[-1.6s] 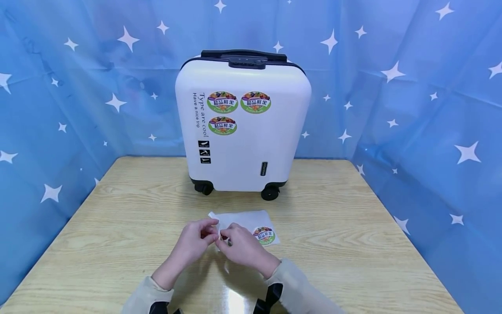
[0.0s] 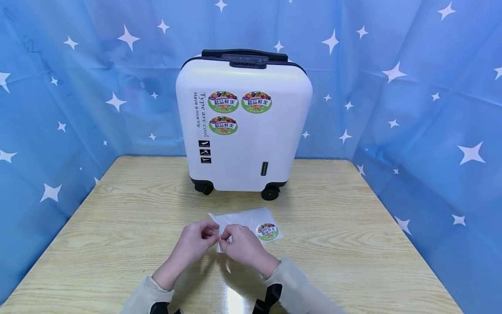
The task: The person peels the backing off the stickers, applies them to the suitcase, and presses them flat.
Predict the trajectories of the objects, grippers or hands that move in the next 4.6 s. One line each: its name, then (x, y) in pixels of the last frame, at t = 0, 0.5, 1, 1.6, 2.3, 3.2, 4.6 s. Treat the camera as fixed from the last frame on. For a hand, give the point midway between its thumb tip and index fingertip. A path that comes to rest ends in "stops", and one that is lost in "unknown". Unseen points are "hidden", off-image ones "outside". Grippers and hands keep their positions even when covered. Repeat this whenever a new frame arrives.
white sticker backing sheet: (246, 229) (246, 227) (250, 229) (247, 234) (242, 231) (234, 232) (234, 234)
oval fruit sticker: (229, 239) (230, 239) (231, 238) (224, 241) (230, 236) (238, 231) (230, 224)
left hand: (225, 234) (223, 236) (222, 237) (213, 235) (208, 235) (201, 237) (226, 225)
right hand: (227, 244) (228, 244) (234, 245) (241, 242) (247, 236) (254, 231) (247, 227)

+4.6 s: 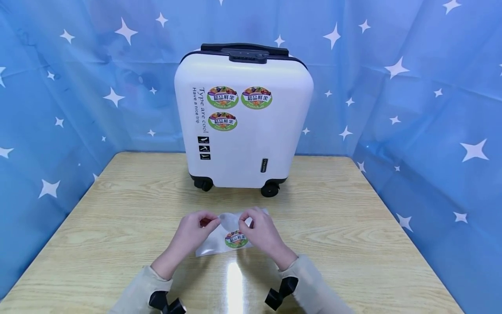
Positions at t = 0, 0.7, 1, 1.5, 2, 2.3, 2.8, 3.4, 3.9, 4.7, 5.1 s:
oval fruit sticker: (230, 222) (226, 223) (225, 225) (225, 223) (225, 228) (226, 229) (226, 231) (229, 222) (230, 215) (236, 213) (237, 208)
left hand: (225, 222) (225, 218) (226, 220) (224, 221) (224, 225) (225, 227) (225, 227) (224, 222) (225, 218) (230, 213) (232, 208)
right hand: (246, 224) (239, 229) (236, 233) (236, 231) (242, 223) (243, 225) (242, 227) (246, 222) (248, 217) (254, 213) (255, 208)

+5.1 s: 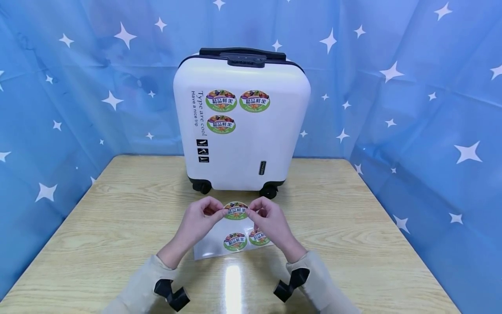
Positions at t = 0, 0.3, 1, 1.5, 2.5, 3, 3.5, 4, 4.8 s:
oval fruit sticker: (236, 210) (239, 204) (241, 196) (244, 188) (249, 166) (249, 159) (251, 153) (251, 146) (253, 134)
left hand: (230, 210) (233, 203) (234, 196) (237, 187) (242, 165) (243, 158) (244, 152) (246, 144) (248, 130)
right hand: (253, 210) (256, 204) (258, 196) (262, 188) (268, 167) (268, 160) (269, 154) (270, 147) (271, 134)

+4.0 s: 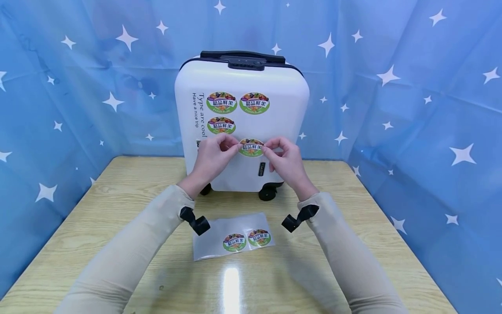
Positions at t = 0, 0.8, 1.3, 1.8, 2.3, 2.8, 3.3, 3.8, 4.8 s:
oval fruit sticker: (251, 147) (253, 136) (253, 131) (252, 127) stops
left hand: (246, 145) (248, 132) (248, 127) (247, 124) (247, 122) (247, 122) (247, 121) (242, 127) (248, 123)
right hand: (270, 148) (271, 135) (270, 130) (269, 127) (269, 125) unknown

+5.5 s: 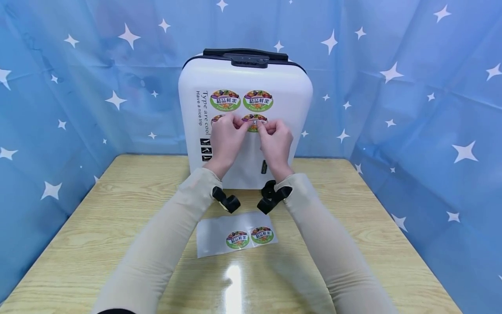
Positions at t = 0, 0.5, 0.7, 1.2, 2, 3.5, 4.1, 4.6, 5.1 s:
left hand: (254, 124) (253, 130) (254, 130) (252, 131) (248, 153) (245, 182) (248, 155) (252, 176) (248, 187)
right hand: (266, 126) (265, 132) (265, 133) (265, 133) (267, 153) (259, 180) (268, 143) (269, 131) (270, 133)

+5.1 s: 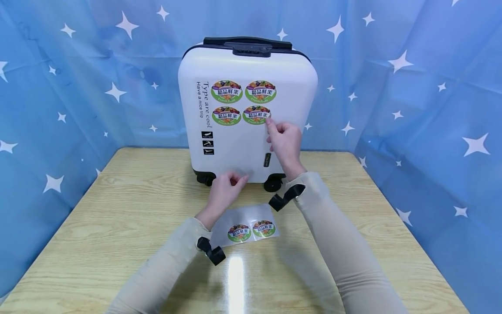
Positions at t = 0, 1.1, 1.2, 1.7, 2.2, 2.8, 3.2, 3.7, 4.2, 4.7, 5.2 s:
left hand: (251, 181) (250, 192) (249, 192) (249, 193) (249, 195) (245, 198) (242, 201) (240, 203) (239, 206) (238, 208) (235, 219)
right hand: (273, 126) (273, 125) (273, 125) (273, 125) (273, 124) (273, 132) (273, 123) (272, 135) (270, 159) (262, 184) (256, 207)

